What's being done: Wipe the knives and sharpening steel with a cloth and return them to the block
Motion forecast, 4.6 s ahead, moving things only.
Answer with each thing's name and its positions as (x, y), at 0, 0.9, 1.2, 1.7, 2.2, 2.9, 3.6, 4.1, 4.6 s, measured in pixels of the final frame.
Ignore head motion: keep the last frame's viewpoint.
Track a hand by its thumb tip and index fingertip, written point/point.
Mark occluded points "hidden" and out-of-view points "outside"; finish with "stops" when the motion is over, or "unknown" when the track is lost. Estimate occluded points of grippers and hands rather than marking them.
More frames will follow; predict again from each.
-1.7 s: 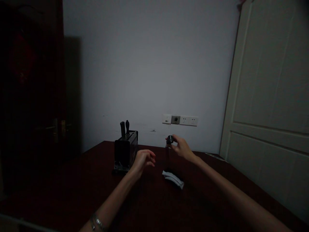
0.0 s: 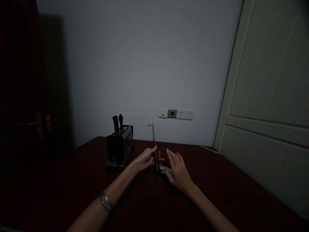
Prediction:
cleaver with black handle: (154, 142) (156, 150) (155, 149) (153, 149) stops
black and light grey cloth: (165, 169) (166, 172) (166, 172) (173, 167) (168, 173) (168, 126) (147, 150) (150, 139) (154, 133)
left hand: (156, 147)/(159, 153) (152, 154)/(154, 161) (151, 154)/(152, 161) (148, 153)/(149, 161) stops

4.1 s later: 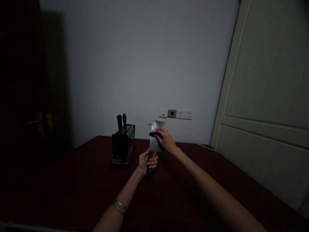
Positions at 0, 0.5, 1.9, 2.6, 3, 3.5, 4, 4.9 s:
black and light grey cloth: (156, 137) (159, 131) (154, 132) (159, 127) (158, 127) (158, 126) (160, 127) (163, 128)
right hand: (155, 136)/(153, 134) (157, 128)/(156, 128) (154, 128)/(152, 127) (157, 124)/(155, 121) (158, 126)/(153, 119) (157, 126)/(152, 119) (160, 127)/(156, 120) (164, 129)/(160, 123)

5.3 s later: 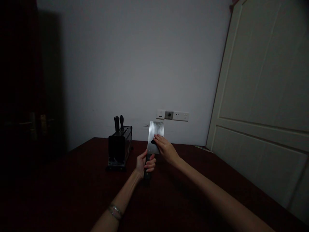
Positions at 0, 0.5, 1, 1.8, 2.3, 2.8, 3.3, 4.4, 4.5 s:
black and light grey cloth: (155, 144) (155, 149) (151, 147) (158, 132) (158, 138) (155, 142) (157, 145) (160, 148) (161, 143)
right hand: (158, 144)/(152, 138) (158, 149)/(151, 142) (153, 148)/(147, 142) (158, 133)/(153, 129) (159, 138)/(153, 134) (157, 142)/(151, 137) (159, 145)/(152, 140) (164, 150)/(156, 144) (164, 146)/(157, 141)

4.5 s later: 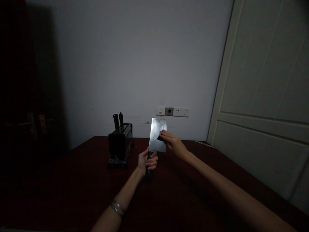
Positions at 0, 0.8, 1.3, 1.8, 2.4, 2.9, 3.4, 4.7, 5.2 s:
black and light grey cloth: (162, 139) (155, 150) (154, 147) (153, 149) (157, 141) (159, 135) (156, 138) (158, 134) (156, 136)
right hand: (165, 142)/(157, 138) (158, 150)/(150, 146) (156, 148)/(149, 143) (154, 151)/(147, 146) (158, 142)/(151, 142) (160, 134)/(154, 132) (156, 138)/(151, 136) (160, 132)/(154, 129) (157, 134)/(151, 131)

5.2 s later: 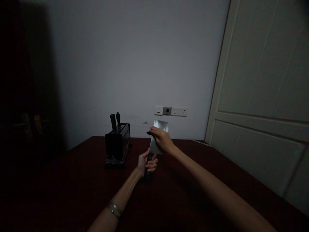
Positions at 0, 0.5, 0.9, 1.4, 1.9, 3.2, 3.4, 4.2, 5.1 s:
cleaver with black handle: (156, 146) (158, 148) (157, 147) (155, 145) (153, 143) (159, 149) (159, 147) (155, 142) (150, 139)
black and light grey cloth: (153, 135) (160, 129) (162, 128) (160, 141) (157, 145) (159, 136) (157, 149) (172, 158) (172, 161)
right hand: (154, 133)/(148, 130) (158, 125)/(154, 122) (162, 126)/(158, 123) (163, 142)/(156, 138) (162, 145)/(154, 142) (160, 135)/(154, 131) (159, 147)/(152, 143) (172, 154)/(171, 153) (172, 157)/(170, 156)

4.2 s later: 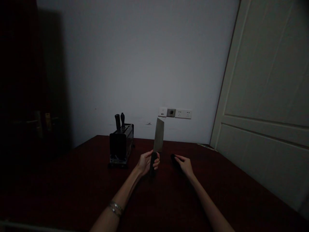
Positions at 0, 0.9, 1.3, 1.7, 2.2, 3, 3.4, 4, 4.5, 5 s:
black and light grey cloth: (175, 161) (175, 164) (175, 164) (175, 165) (179, 160) (163, 129) (161, 131) stops
left hand: (153, 150)/(158, 156) (158, 152)/(155, 155) (160, 151)/(157, 155) (160, 152)/(159, 158) (162, 155)/(160, 159) (164, 159)/(162, 164) stops
right hand: (175, 157)/(174, 156) (175, 160)/(174, 159) (175, 161)/(173, 159) (174, 161)/(173, 159) (178, 152)/(178, 151) (163, 128)/(158, 124) (162, 130)/(157, 126) stops

